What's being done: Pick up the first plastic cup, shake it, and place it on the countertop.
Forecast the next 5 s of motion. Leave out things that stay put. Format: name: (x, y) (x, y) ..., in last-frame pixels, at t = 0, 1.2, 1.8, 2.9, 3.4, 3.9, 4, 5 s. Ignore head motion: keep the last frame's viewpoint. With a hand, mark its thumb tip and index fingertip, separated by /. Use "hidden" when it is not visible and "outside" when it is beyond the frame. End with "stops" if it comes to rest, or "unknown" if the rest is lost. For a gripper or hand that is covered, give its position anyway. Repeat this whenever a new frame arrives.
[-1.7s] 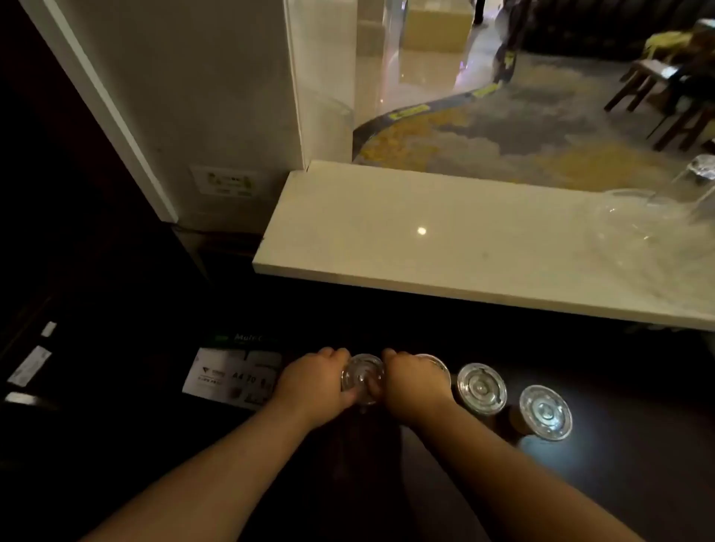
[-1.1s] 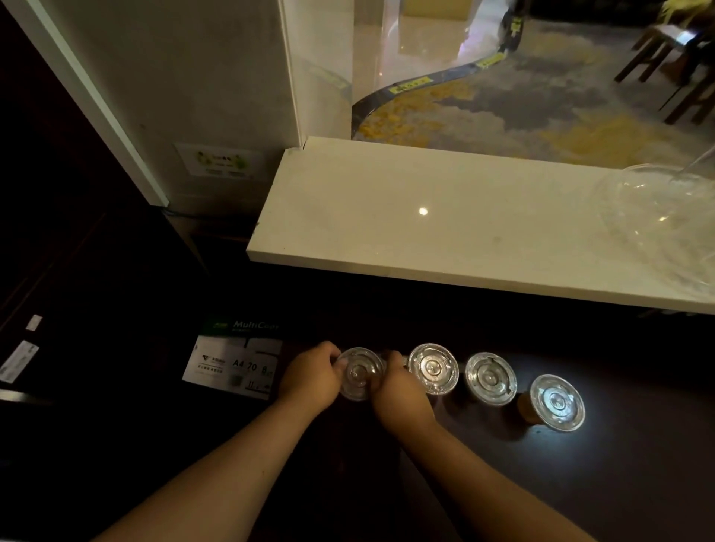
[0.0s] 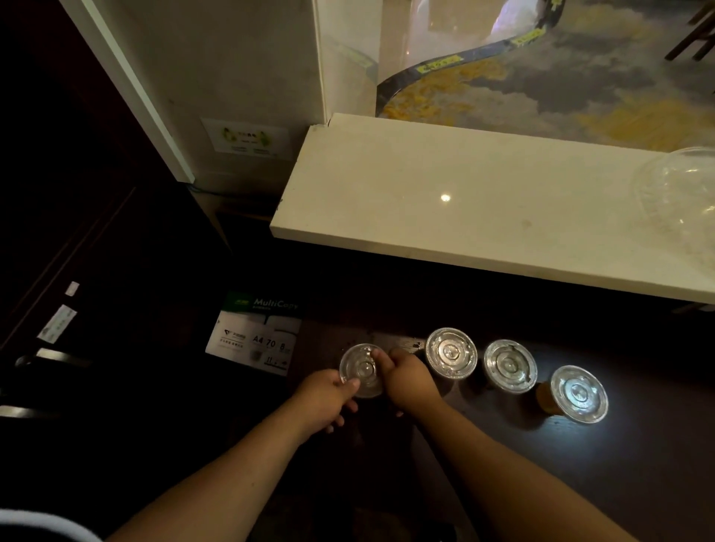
lidded clear plastic cup of brown drink: (363, 371) (368, 373) (365, 373) (368, 374) (368, 374) (386, 382) (387, 381) (389, 337)
left hand: (355, 379)/(357, 388) (358, 350)/(350, 358) (354, 346)/(338, 358) (352, 371)/(352, 384) (361, 369)/(344, 352) (404, 380)/(394, 348) (404, 379)/(394, 348) (407, 359)/(398, 308)
right hand: (377, 349)/(380, 369) (379, 375)/(380, 397) (381, 362)/(388, 387) (385, 352)/(387, 365) (390, 350)/(388, 370) (420, 378)/(400, 402) (418, 377)/(397, 402) (409, 343)/(387, 356)

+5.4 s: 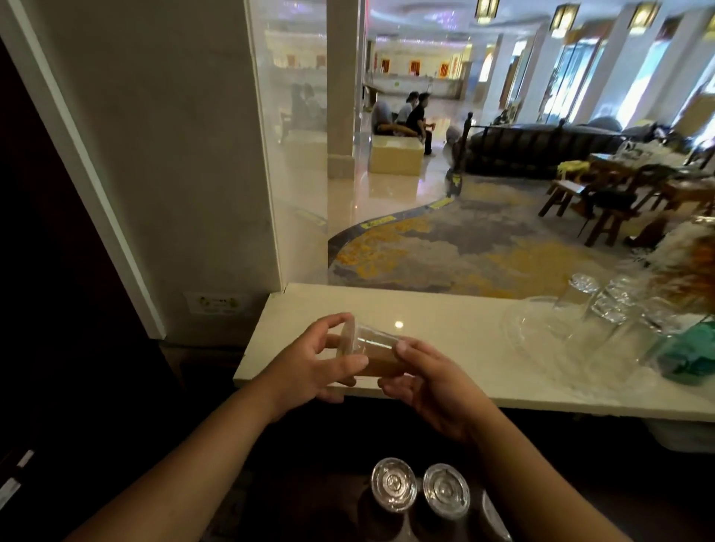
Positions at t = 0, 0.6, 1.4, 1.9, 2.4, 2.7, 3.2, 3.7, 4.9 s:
lidded clear plastic cup of brown drink: (371, 349) (389, 314) (389, 316) (397, 313) (390, 319) (397, 315) (387, 315) (397, 313) (397, 312)
left hand: (371, 357)/(355, 318) (376, 291)/(367, 290) (369, 277)/(371, 294) (384, 307)/(376, 273) (371, 280)/(370, 294) (377, 316)/(371, 280) (359, 268)/(368, 297) (380, 313)/(372, 280) (384, 308)/(374, 275)
right hand: (395, 346)/(380, 344) (413, 318)/(409, 289) (409, 323)/(405, 290) (419, 302)/(406, 299) (411, 325)/(408, 293) (420, 302)/(406, 299) (412, 325)/(409, 295) (420, 299)/(407, 295) (419, 307)/(409, 294)

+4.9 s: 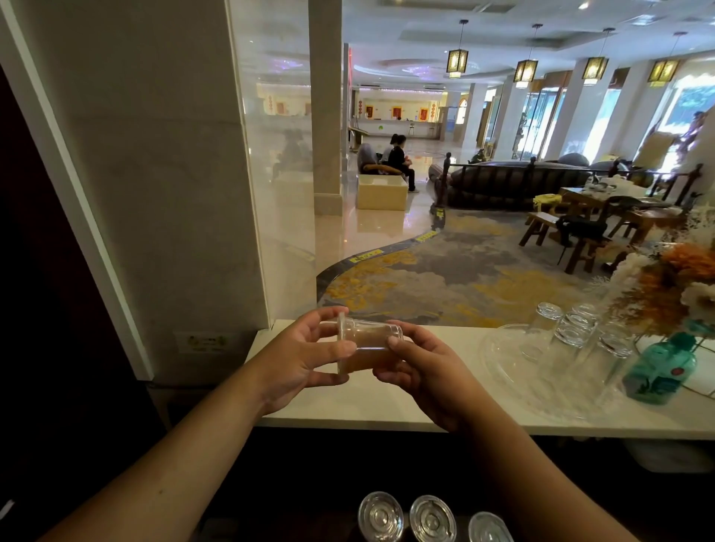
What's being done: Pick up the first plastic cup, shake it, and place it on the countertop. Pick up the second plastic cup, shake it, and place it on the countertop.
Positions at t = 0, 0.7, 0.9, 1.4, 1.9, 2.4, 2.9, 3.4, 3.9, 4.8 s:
lidded clear plastic cup of brown drink: (369, 344) (355, 323) (353, 324) (349, 325) (349, 325) (350, 340) (336, 352) (336, 355) (330, 358) (330, 358)
lidded clear plastic cup of brown drink: (380, 519) (380, 519) (380, 519) (380, 519) (380, 519) (380, 519) (380, 519) (380, 519) (380, 519) outside
left hand: (355, 341)/(349, 311) (325, 328)/(371, 339) (322, 328)/(369, 338) (319, 328)/(365, 340) (320, 313)/(358, 332) (361, 317)/(335, 300) (350, 360)/(336, 325) (350, 361)/(334, 327) (378, 449)/(369, 435) (336, 538)/(324, 528)
right hand: (388, 339)/(381, 327) (351, 301)/(356, 271) (349, 301)/(351, 273) (348, 299)/(350, 274) (361, 305)/(362, 279) (348, 368)/(350, 331) (318, 362)/(331, 349) (327, 366)/(343, 350) (396, 448)/(405, 435) (355, 530)/outside

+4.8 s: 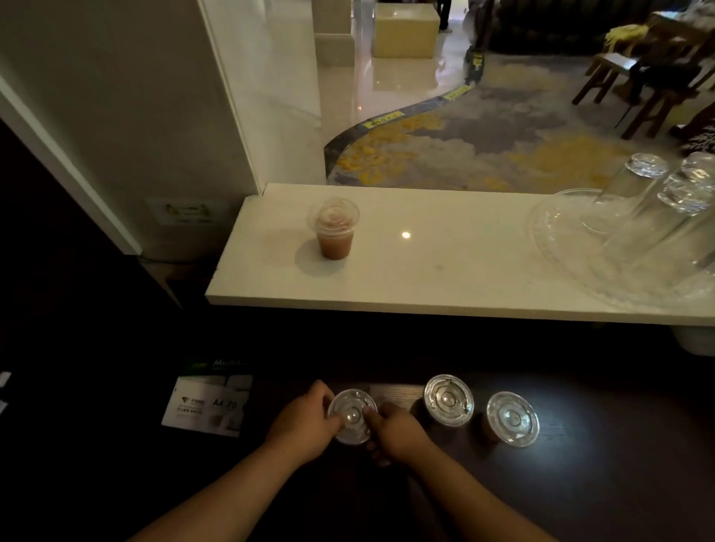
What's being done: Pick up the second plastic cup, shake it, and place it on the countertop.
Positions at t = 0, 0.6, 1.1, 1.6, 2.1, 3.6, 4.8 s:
lidded clear plastic cup of brown drink: (353, 417) (350, 417) (350, 418) (352, 420) (352, 423) (352, 418) (371, 418)
left hand: (346, 412)/(334, 403) (335, 422)/(337, 430) (337, 398)/(327, 410) (343, 423)/(334, 426) (341, 429)/(338, 435) (337, 412)/(333, 426) (389, 415)/(382, 389)
right hand: (366, 407)/(368, 422) (356, 394)/(363, 404) (361, 414)/(366, 427) (363, 391)/(371, 409) (361, 401)/(368, 410) (365, 402)/(367, 419) (403, 404)/(384, 428)

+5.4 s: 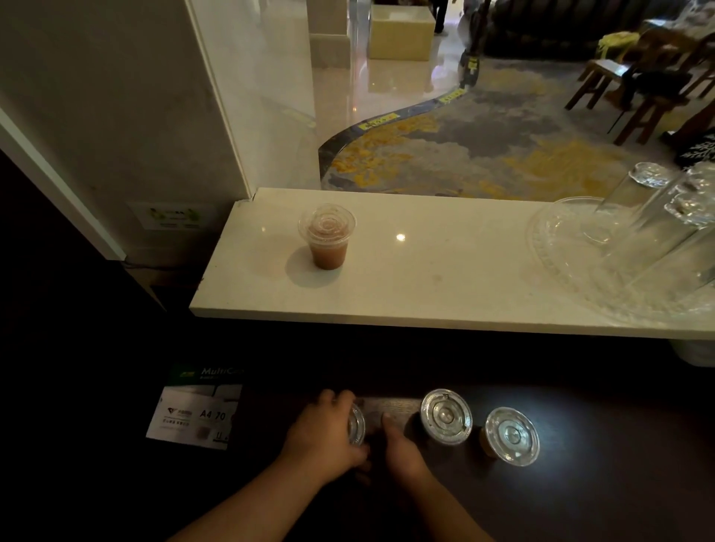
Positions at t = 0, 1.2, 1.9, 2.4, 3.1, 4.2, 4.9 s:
lidded clear plastic cup of brown drink: (351, 427) (366, 374) (366, 375) (368, 379) (366, 386) (376, 391) (377, 387)
left hand: (369, 449)/(355, 392) (346, 340)/(348, 353) (347, 350)/(349, 333) (351, 380)/(346, 339) (343, 345)/(354, 358) (356, 360)/(357, 360) (352, 341)/(366, 361)
right hand: (386, 417)/(359, 439) (394, 370)/(386, 349) (392, 367)/(381, 347) (396, 371)/(383, 350) (391, 393)/(384, 350) (395, 388)/(385, 352) (399, 383)/(388, 355)

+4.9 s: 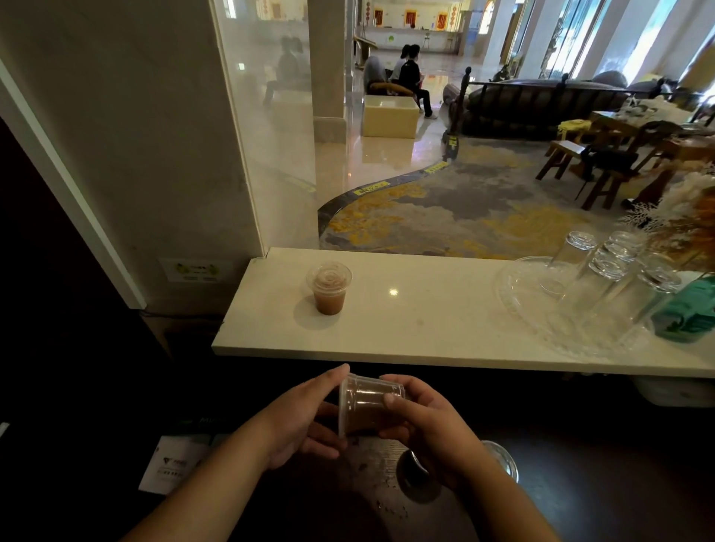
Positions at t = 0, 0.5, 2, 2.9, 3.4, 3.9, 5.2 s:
lidded clear plastic cup of brown drink: (370, 406) (372, 399) (363, 359) (363, 285) (386, 24) (428, 43) (392, 279)
left hand: (350, 366)/(360, 387) (362, 399)/(356, 365) (327, 348)/(373, 366) (335, 274)/(405, 304) (332, 45)/(429, 93) (367, 60)/(465, 104) (399, 290)/(399, 248)
right hand: (387, 400)/(379, 382) (390, 386)/(380, 378) (379, 348)/(388, 311) (358, 253)/(368, 201) outside outside (377, 298)/(386, 277)

